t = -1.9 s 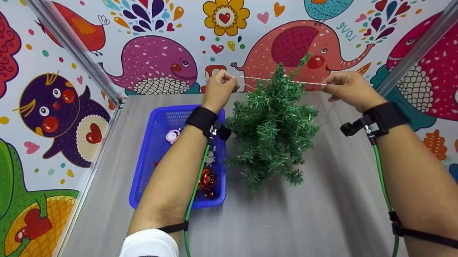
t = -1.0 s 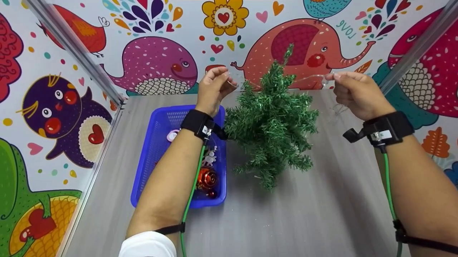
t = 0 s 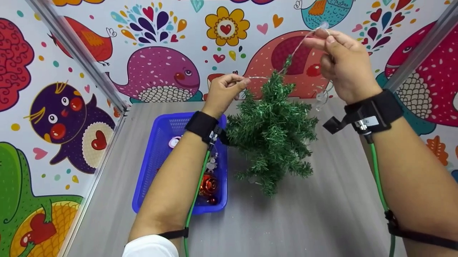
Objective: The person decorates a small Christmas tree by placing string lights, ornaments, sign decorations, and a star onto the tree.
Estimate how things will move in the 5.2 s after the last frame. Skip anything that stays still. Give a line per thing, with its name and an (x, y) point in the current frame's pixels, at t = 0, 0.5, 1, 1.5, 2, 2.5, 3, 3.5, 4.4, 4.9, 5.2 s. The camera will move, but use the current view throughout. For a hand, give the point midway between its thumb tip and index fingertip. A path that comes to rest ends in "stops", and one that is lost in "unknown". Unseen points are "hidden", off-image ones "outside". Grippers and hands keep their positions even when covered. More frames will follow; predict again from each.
clear string lights: (286, 66) (278, 52) (271, 92) (265, 133) (263, 155) (270, 159) (301, 150) (308, 144) (306, 138) (315, 140) (314, 148)
left hand: (248, 84) (230, 73) (221, 88) (217, 119) (221, 135) (227, 145) (289, 163) (303, 151) (285, 144) (290, 153) (289, 167)
right hand: (322, 36) (318, 40) (312, 98) (312, 140) (306, 168) (312, 158) (312, 152) (315, 153) (326, 133) (341, 132) (343, 130)

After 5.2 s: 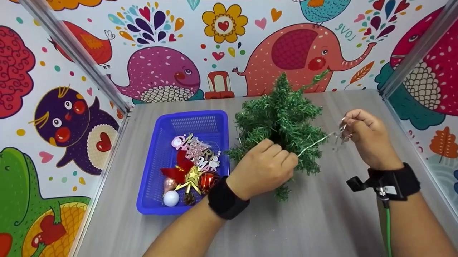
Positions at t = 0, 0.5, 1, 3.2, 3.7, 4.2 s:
clear string lights: (315, 144) (317, 143) (327, 146) (278, 158) (280, 160) (282, 157)
left hand: (289, 165) (292, 168) (297, 171) (269, 110) (273, 106) unknown
right hand: (345, 125) (346, 118) (351, 110) (298, 107) unknown

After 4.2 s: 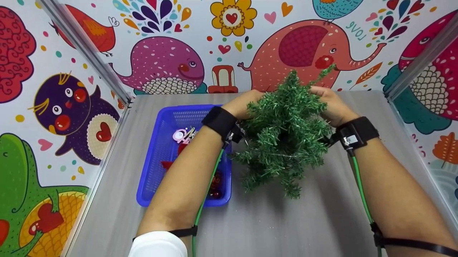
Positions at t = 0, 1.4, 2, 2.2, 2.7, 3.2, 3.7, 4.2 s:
large red bauble with gold swirls: (216, 181) (216, 181) (216, 181) (212, 179) (214, 173) (212, 166) (220, 196) (267, 234)
right hand: (299, 98) (311, 197) (306, 200) (307, 200) (307, 200) (306, 200) (300, 214) (274, 220)

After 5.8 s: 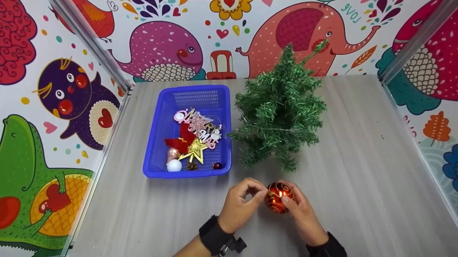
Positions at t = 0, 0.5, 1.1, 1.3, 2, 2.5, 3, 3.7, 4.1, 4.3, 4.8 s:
large red bauble with gold swirls: (280, 197) (276, 197) (278, 203) (281, 200) (268, 167) (269, 166) (271, 166) (270, 174) stops
left hand: (266, 195) (272, 195) (285, 193) (282, 187) (266, 150) (267, 143) (271, 141) (269, 149) (270, 153) (269, 154) (246, 180)
right hand: (281, 190) (275, 191) (282, 196) (285, 191) (274, 154) (276, 147) (280, 144) (277, 148) (276, 150) (278, 152) (310, 167)

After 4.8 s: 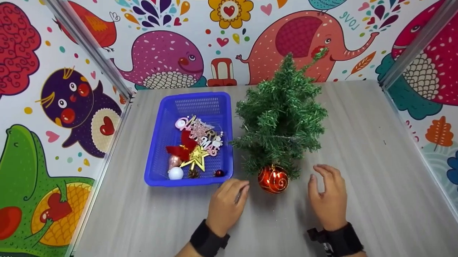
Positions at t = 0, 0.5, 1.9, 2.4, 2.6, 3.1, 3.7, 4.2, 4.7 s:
pink glitter star ornament: (198, 129) (198, 129) (198, 129) (203, 127) (203, 122) (196, 110) (215, 124) (269, 193) (286, 205)
left hand: (248, 188) (222, 178) (202, 129) (204, 130) (205, 125) (200, 111) (222, 128) (276, 199) (284, 205)
right hand: (313, 174) (310, 185) (308, 188) (308, 189) (307, 189) (305, 191) (306, 189) (291, 208) (280, 215)

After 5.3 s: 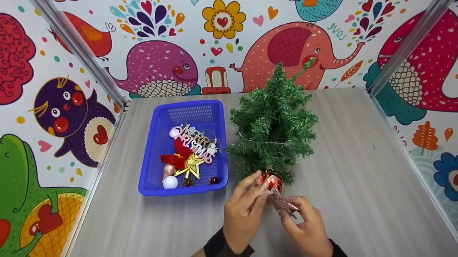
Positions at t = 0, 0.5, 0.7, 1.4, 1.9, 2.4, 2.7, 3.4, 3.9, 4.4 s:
pink glitter star ornament: (281, 201) (279, 211) (282, 214) (278, 200) (261, 177) (257, 156) (258, 156) (258, 164) stops
left hand: (268, 191) (275, 198) (284, 210) (279, 198) (259, 162) (254, 129) (253, 126) (254, 139) (244, 145) (214, 171)
right hand: (283, 211) (275, 218) (274, 217) (283, 198) (264, 165) (265, 135) (269, 132) (261, 147) (268, 152) (289, 193)

